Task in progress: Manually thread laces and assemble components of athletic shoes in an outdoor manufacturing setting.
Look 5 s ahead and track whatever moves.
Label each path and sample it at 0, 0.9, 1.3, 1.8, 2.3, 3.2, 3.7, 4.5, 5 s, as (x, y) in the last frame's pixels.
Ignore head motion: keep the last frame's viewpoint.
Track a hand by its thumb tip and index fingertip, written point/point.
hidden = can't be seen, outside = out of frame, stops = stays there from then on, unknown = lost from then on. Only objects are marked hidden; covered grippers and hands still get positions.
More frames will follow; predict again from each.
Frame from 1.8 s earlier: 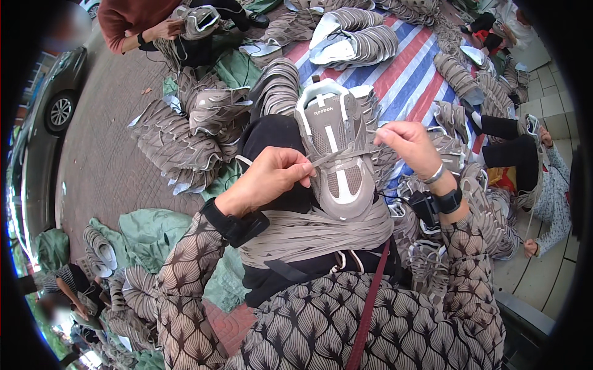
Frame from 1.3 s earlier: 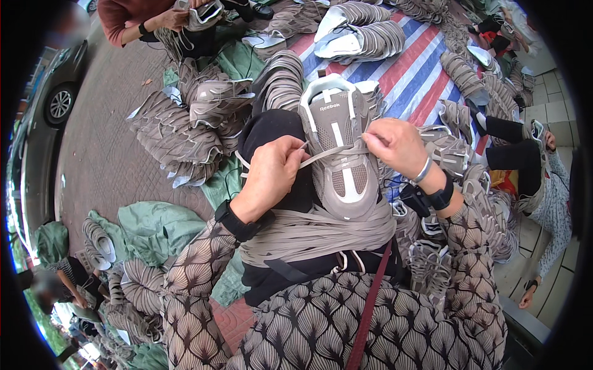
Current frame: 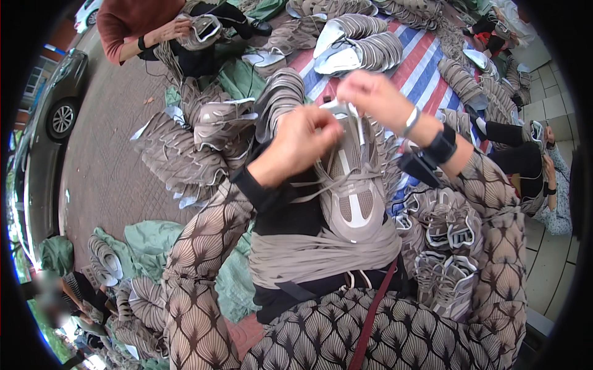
grey flat shoelace: (349, 180) (345, 181) (353, 185) (349, 180) (352, 85) (350, 183) (353, 179) (346, 177) (349, 170)
left hand: (338, 135)/(333, 137) outside (338, 150)/(332, 141) (325, 186)/(323, 175) (368, 175)/(355, 165) (337, 146)/(333, 125) (339, 116)/(330, 122) (214, 40)/(238, 33) (107, 218)/(106, 209)
right hand: (342, 96)/(343, 104) (317, 77)/(316, 97) (328, 9)/(327, 21) (331, 14)/(329, 26) (324, 10)/(324, 21) (325, 6)/(322, 19) outside/(327, 6) (475, 37)/(480, 45) (530, 169)/(529, 160)

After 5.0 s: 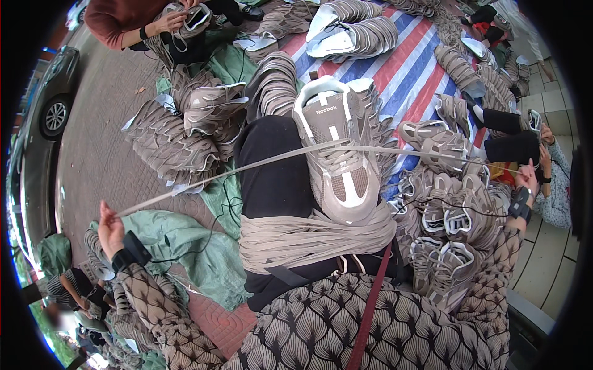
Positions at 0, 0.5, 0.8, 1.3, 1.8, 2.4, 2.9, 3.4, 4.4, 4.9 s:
grey flat shoelace: (339, 152) (347, 152) (350, 154) (351, 149) (342, 160) stops
left hand: (101, 210)/(101, 201) (333, 153)/(334, 141) (341, 159)/(337, 156) (342, 162)/(338, 156) (326, 156)/(318, 150) (305, 144)/(299, 134) (282, 143)/(277, 142) (276, 128)/(280, 119) (313, 153)/(308, 154) (316, 157)/(307, 154)
right hand: (526, 159)/(525, 150) (365, 146)/(365, 144) (367, 147)/(366, 141) (355, 157)/(352, 146) (370, 133)/(363, 139) (362, 133)/(356, 132) (369, 140)/(368, 142) (364, 139)/(368, 139) (364, 144)/(367, 139) (356, 152)/(364, 144)

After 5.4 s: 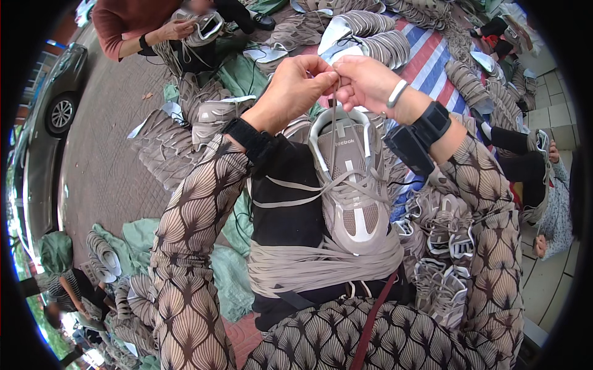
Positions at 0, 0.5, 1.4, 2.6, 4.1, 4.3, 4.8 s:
left hand: (338, 75)/(334, 78) outside (335, 185)/(332, 175) (348, 156)/(345, 158) (349, 138)/(344, 118) (351, 158)/(349, 158) (346, 159)/(341, 159)
right hand: (331, 67)/(327, 77) (347, 21)/(336, 34) (365, 26)/(360, 40) outside (343, 154)/(358, 171) (360, 151)/(368, 169) (364, 147)/(358, 161)

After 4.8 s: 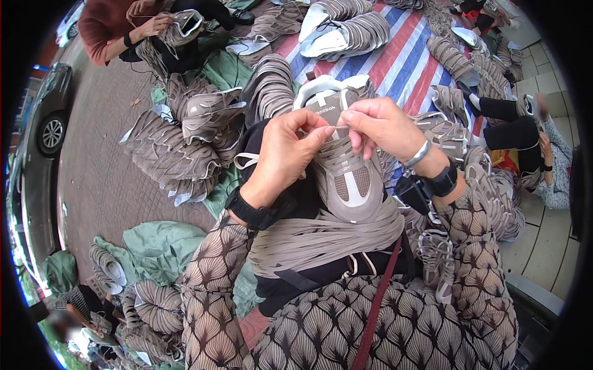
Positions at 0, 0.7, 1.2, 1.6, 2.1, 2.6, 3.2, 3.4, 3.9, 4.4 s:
left hand: (329, 131)/(325, 132) (320, 135)/(317, 134) (329, 127)/(321, 129) (328, 78)/(347, 63) (288, 88)/(292, 88) (342, 97)/(353, 93) (272, 129)/(287, 125) (279, 132)/(289, 125) (307, 156)/(317, 166) (272, 168)/(275, 172)
right hand: (344, 116)/(341, 132) (352, 130)/(335, 133) (346, 133)/(347, 122) (510, 169)/(511, 159) (477, 168)/(475, 163) (364, 122)/(342, 120) (339, 125)/(326, 111) (326, 146)/(308, 124) (360, 139)/(335, 114) (458, 93)/(439, 79)

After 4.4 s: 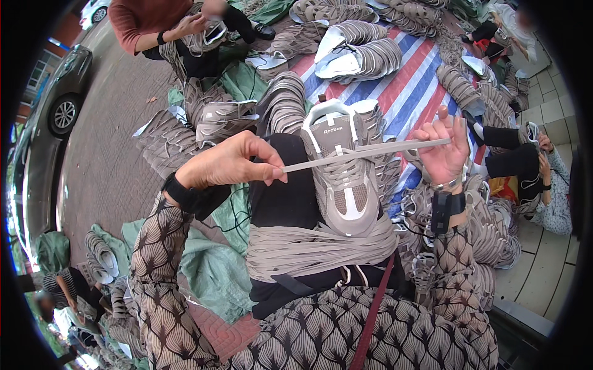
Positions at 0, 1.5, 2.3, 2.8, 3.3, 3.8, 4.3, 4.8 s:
left hand: (281, 177)/(283, 181) (328, 153)/(322, 150) (324, 152)/(323, 146) (312, 155)/(306, 147) (153, 196)/(149, 193) (145, 241)/(146, 241) (196, 164)/(200, 155) (304, 164)/(302, 162)
right hand: (457, 121)/(440, 107) (355, 151)/(356, 148) (344, 147)/(347, 142) (369, 165)/(372, 156) (386, 171)/(386, 166) (461, 159)/(456, 159) (472, 146)/(470, 138) (372, 152)/(349, 135)

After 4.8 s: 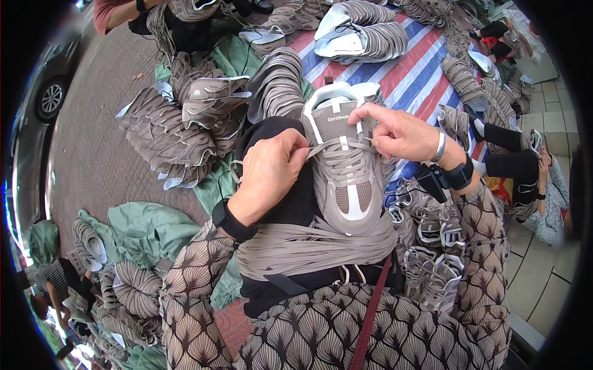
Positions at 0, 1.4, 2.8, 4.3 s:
left hand: (303, 151)/(300, 148) (333, 90)/(328, 98) (327, 158)/(317, 156) (358, 59)/(362, 79)
right hand: (379, 145)/(355, 123) (344, 65)/(346, 79) (363, 19)/(353, 32) (381, 2)/(374, 11)

